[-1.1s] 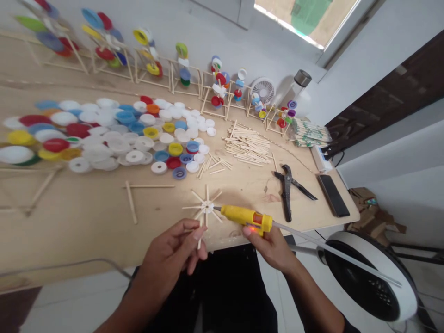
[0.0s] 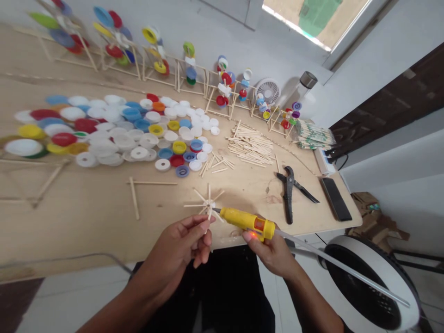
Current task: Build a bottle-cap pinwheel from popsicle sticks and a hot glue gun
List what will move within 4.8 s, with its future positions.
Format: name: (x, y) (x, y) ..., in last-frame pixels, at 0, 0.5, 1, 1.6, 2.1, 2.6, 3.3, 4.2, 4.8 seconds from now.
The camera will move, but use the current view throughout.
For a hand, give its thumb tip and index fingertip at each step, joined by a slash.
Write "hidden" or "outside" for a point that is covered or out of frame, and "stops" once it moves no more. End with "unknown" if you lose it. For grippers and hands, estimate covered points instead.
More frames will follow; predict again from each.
yellow hot glue gun: (248, 222) (249, 222) (248, 221) (250, 220) (375, 180) (300, 195) stops
short wooden stick: hidden hidden hidden hidden hidden hidden (278, 230) (224, 204) (218, 205)
left hand: (218, 221)/(212, 225) (217, 222)/(212, 226) (217, 221)/(213, 226) (215, 220)/(212, 225) (214, 219)/(211, 227) (216, 221)/(214, 223) (217, 219)/(217, 214) (199, 222)/(203, 217) (195, 217)/(203, 213)
right hand: (242, 234)/(246, 242) (242, 233)/(244, 242) (241, 232)/(244, 239) (242, 231)/(243, 238) (345, 188)/(338, 177) (304, 200)/(299, 193) (265, 221)/(258, 220) (226, 209)/(226, 214) (224, 209)/(220, 209)

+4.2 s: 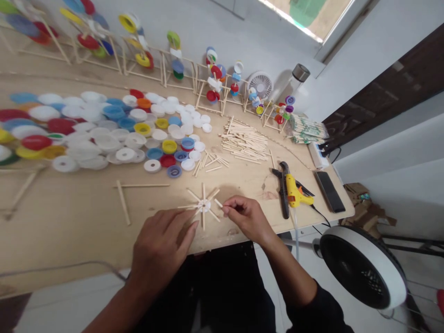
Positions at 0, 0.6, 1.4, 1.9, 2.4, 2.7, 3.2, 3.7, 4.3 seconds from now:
right hand: (221, 208)/(222, 213) (220, 207)/(216, 208) (219, 208)/(215, 208) (219, 208)/(215, 208) (227, 205)/(221, 204) (228, 207)/(222, 206) (226, 208)/(221, 208) (228, 209)/(224, 207) (244, 209)/(238, 204)

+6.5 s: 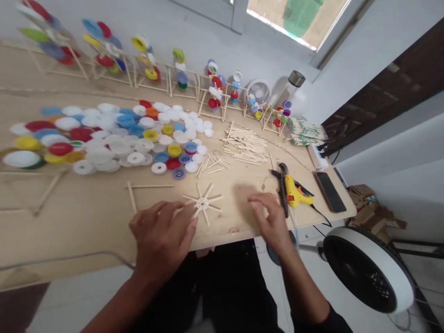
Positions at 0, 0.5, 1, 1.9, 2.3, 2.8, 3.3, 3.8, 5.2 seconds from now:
yellow hot glue gun: (293, 191) (293, 191) (293, 191) (291, 190) (310, 182) (236, 212) (232, 214) (230, 214) (235, 210)
left hand: (192, 220)/(196, 209) (205, 221)/(209, 198) (202, 221)/(210, 200) (187, 216)/(195, 210) (187, 211)/(196, 208) stops
right hand: (255, 202)/(248, 202) (236, 211)/(229, 209) (241, 211)/(233, 206) (298, 200)/(293, 188) (302, 195)/(302, 185) (234, 222)/(236, 226) (229, 222)/(237, 229) (229, 222)/(237, 228) (233, 217)/(240, 223)

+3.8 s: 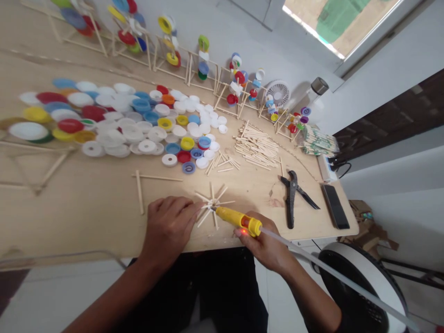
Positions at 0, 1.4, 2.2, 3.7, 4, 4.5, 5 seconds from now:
yellow hot glue gun: (239, 220) (244, 216) (245, 220) (244, 215) (243, 216) (244, 217) (263, 218)
right hand: (237, 227)/(244, 235) (241, 223)/(247, 229) (241, 228)/(247, 234) (242, 221)/(248, 228) (241, 222)/(246, 229) (242, 224)/(248, 231) (255, 227)/(261, 236)

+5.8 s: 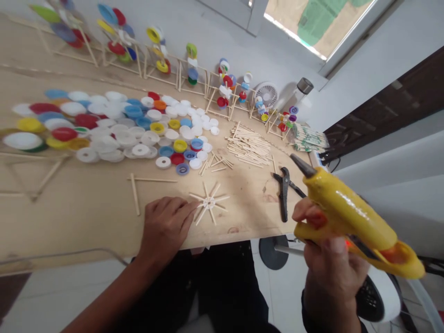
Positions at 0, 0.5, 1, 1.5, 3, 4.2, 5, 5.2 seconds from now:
yellow hot glue gun: (350, 218) (289, 207) (294, 193) stops
stick wheel with white cap hub: (209, 203) (208, 202) (209, 202) (208, 201) (200, 205) (192, 207) (198, 206) (196, 206)
short wooden stick: (221, 198) (220, 197) (221, 197) (220, 195) (212, 199) hidden hidden hidden
white bottle cap with hole: (163, 162) (163, 162) (163, 162) (163, 162) (163, 162) hidden (207, 203) (201, 205)
left hand: (192, 209)/(199, 206) (192, 209)/(199, 207) (191, 210)/(197, 206) (192, 210)/(198, 206) (182, 212)/(189, 214) (174, 216)/(181, 216) (183, 213)/(189, 214) (182, 213)/(188, 214)
right hand: (319, 227)/(305, 215) (280, 214)/(278, 208) (297, 199)/(293, 191) (306, 201)/(303, 185) (171, 159)/(168, 156) (164, 158)/(164, 164) (205, 211)/(203, 196) (201, 213)/(197, 198)

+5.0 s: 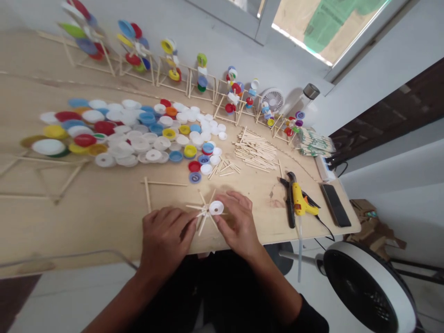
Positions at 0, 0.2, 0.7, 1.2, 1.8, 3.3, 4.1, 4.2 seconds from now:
stick wheel with white cap hub: (207, 210) (206, 211) (206, 211) (207, 212) (207, 211) (207, 211) (199, 220) (200, 220)
white bottle cap with hole: (216, 208) (211, 210) (207, 210) (208, 210) (208, 208) (209, 209) (208, 220) (209, 219)
left hand: (194, 217)/(199, 218) (193, 217)/(198, 218) (194, 217)/(198, 217) (195, 218)/(197, 218) (194, 218)/(198, 218) (194, 218)/(200, 217) (198, 227)/(199, 211) (199, 228)/(199, 211)
right hand: (215, 216)/(213, 201) (211, 218)/(207, 202) (207, 217)/(203, 203) (205, 216)/(209, 204) (205, 212)/(210, 205) (205, 214)/(208, 208) (209, 230)/(207, 213) (207, 231)/(205, 212)

